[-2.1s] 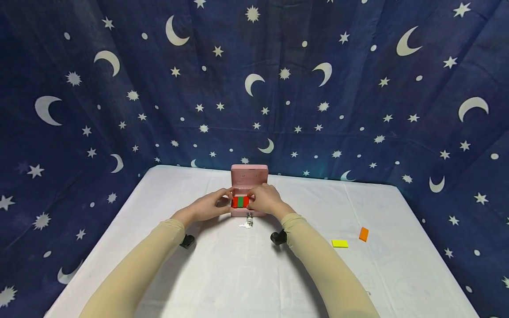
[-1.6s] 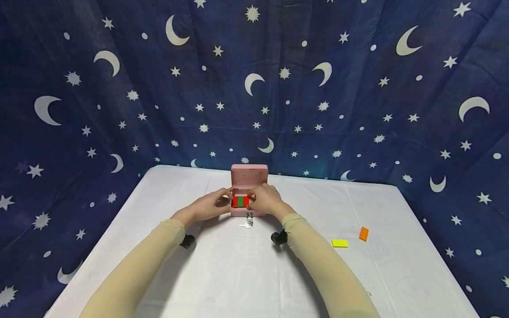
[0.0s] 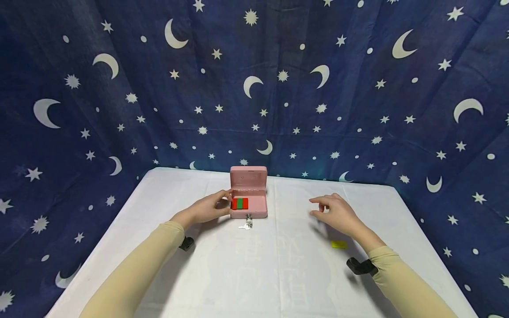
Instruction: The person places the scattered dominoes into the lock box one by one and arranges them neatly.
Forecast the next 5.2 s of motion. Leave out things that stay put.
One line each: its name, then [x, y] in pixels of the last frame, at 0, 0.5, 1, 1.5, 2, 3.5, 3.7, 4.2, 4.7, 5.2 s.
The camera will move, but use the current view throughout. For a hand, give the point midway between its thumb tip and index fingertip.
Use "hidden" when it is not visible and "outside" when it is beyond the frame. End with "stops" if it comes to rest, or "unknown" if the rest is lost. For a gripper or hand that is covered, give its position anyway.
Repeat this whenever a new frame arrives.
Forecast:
orange domino: [362, 235] [362, 235] [362, 235] [363, 234] [363, 234] [340, 216] [330, 210] [295, 200] [268, 196] [256, 198]
right hand: [312, 208] [350, 212] [362, 226] [368, 236] [369, 238] [345, 218] [333, 212] [299, 202] [272, 197] [259, 199]

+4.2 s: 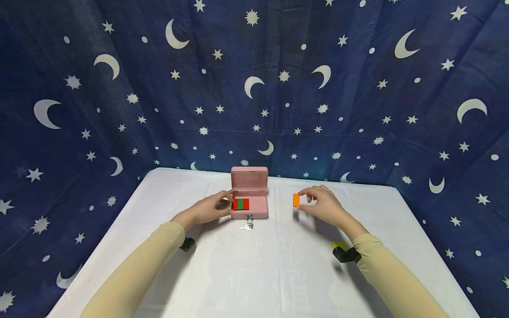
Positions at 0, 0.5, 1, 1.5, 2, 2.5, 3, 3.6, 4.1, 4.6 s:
orange domino: [296, 201] [269, 197] [256, 199] [252, 202] stops
right hand: [300, 202] [273, 198] [260, 199] [256, 202] [255, 205] [255, 205] [255, 206] [261, 201] [290, 201] [318, 218]

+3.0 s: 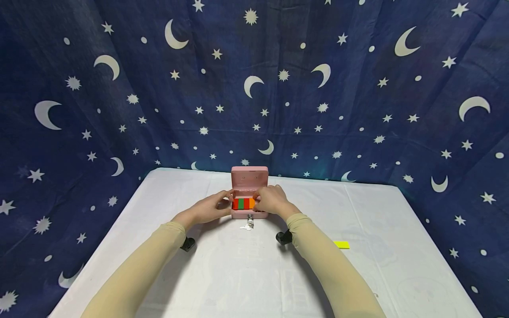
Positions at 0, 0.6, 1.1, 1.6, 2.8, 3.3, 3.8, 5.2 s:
yellow domino: [341, 245] [341, 245] [341, 245] [341, 245] [340, 245] [335, 246] [331, 244] [329, 244]
right hand: [255, 205] [261, 201] [291, 201] [319, 217] [349, 250] [339, 247] [331, 246] [330, 246]

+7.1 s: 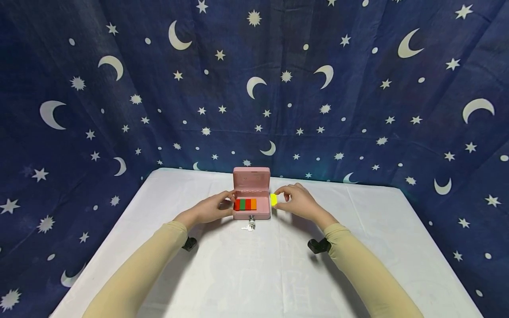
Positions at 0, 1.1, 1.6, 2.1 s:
yellow domino: [274, 200] [259, 203] stops
right hand: [277, 201] [263, 204] stops

